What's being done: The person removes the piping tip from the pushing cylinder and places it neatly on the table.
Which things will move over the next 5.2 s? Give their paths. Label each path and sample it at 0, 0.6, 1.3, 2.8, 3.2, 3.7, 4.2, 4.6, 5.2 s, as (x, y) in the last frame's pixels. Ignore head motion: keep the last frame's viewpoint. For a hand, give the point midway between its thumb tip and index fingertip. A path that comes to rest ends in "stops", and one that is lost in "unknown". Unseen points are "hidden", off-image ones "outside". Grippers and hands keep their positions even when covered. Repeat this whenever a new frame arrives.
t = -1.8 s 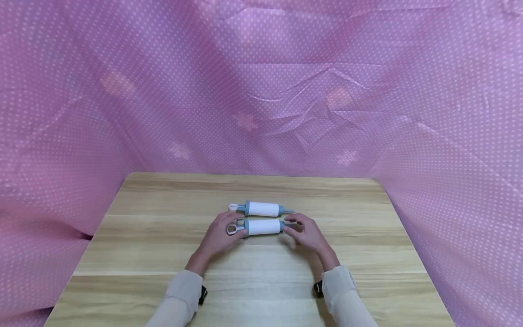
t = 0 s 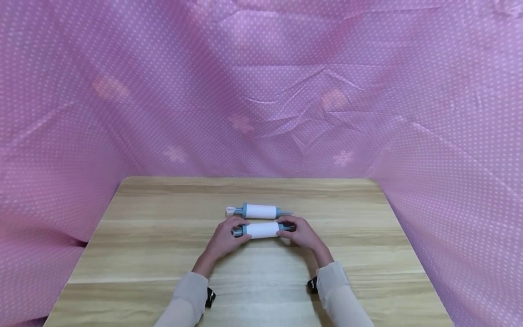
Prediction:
white and blue piping syringe: (261, 231) (260, 226) (260, 222) stops
narrow blue piping tip: (289, 228) (291, 225) (291, 222) stops
blue screw ring: (281, 228) (282, 226) (283, 222) stops
left hand: (247, 229) (245, 226) (240, 219) stops
right hand: (273, 227) (276, 222) (276, 219) (278, 218) (278, 215) stops

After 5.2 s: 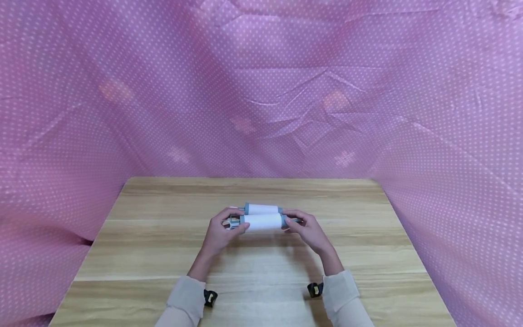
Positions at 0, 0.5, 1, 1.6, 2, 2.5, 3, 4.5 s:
white and blue piping syringe: (261, 222) (263, 221) (264, 223) (263, 221) (262, 221) (262, 222) (263, 224) (251, 228)
left hand: (243, 218) (243, 219) (243, 220) (243, 218) (242, 218) (242, 218) (243, 220) (232, 225)

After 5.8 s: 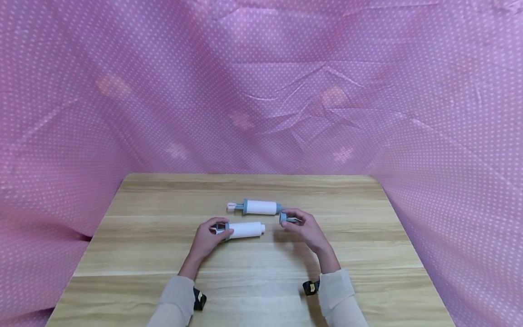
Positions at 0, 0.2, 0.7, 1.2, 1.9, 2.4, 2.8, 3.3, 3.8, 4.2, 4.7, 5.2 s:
narrow blue piping tip: (293, 220) (294, 220) (294, 217) (292, 217) (280, 218) stops
blue screw ring: (284, 218) (284, 218) (285, 216) (282, 215) (271, 214) (268, 216) (268, 216) (267, 218) (269, 218) stops
left hand: (227, 225) (227, 226) (228, 220) (238, 211) (262, 211) (264, 213) (263, 213) (262, 215) (264, 217) stops
right hand: (278, 218) (278, 217) (279, 215) (277, 215) (267, 213) (264, 217) (268, 218) (273, 219) stops

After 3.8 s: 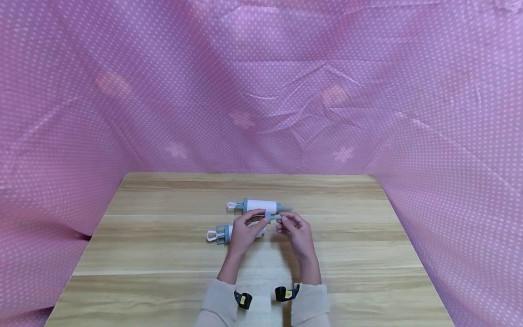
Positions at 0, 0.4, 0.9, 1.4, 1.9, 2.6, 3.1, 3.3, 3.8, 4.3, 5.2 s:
blue screw ring: (268, 216) (269, 217) (269, 218) (271, 218) (271, 217) (271, 218) (270, 216) (270, 216) (272, 216) (281, 220) (299, 224)
left hand: (263, 214) (264, 216) (264, 217) (266, 216) (266, 215) (264, 215) (264, 214) (266, 215) (267, 215) (270, 217) (278, 221)
right hand: (277, 216) (278, 216) (278, 216) (275, 216) (273, 215) (271, 215) (269, 216) (269, 216) (270, 216) (279, 217) (296, 223)

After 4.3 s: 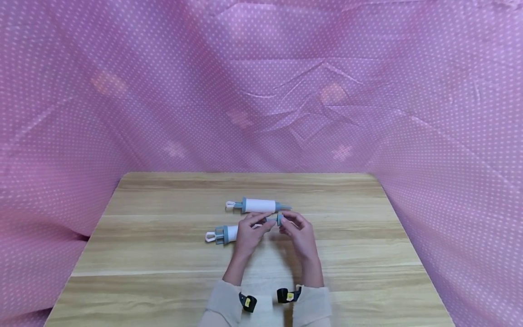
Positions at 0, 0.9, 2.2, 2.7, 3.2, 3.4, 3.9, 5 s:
narrow blue piping tip: (272, 219) (282, 222) (296, 227) (296, 228) (295, 227) (295, 228) (297, 238) (297, 238)
blue screw ring: (279, 219) (298, 223) (309, 225) stops
left hand: (269, 216) (277, 220) (289, 225) (289, 224) (289, 225) (290, 223) (286, 208) (242, 193)
right hand: (278, 216) (295, 222) (304, 222) (307, 224) (305, 224) (307, 223) (302, 211) (281, 198)

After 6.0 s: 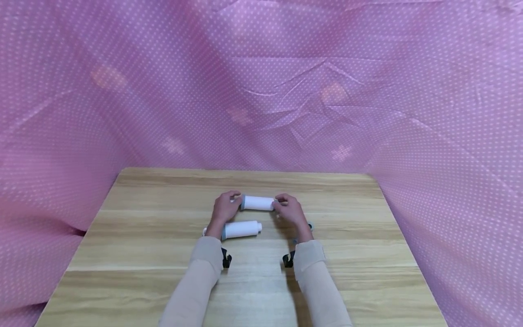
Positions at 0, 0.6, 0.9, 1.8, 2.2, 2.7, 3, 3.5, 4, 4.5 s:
right hand: (270, 201) (271, 200) (273, 198) (274, 196) (276, 196) (278, 194) (279, 194) stops

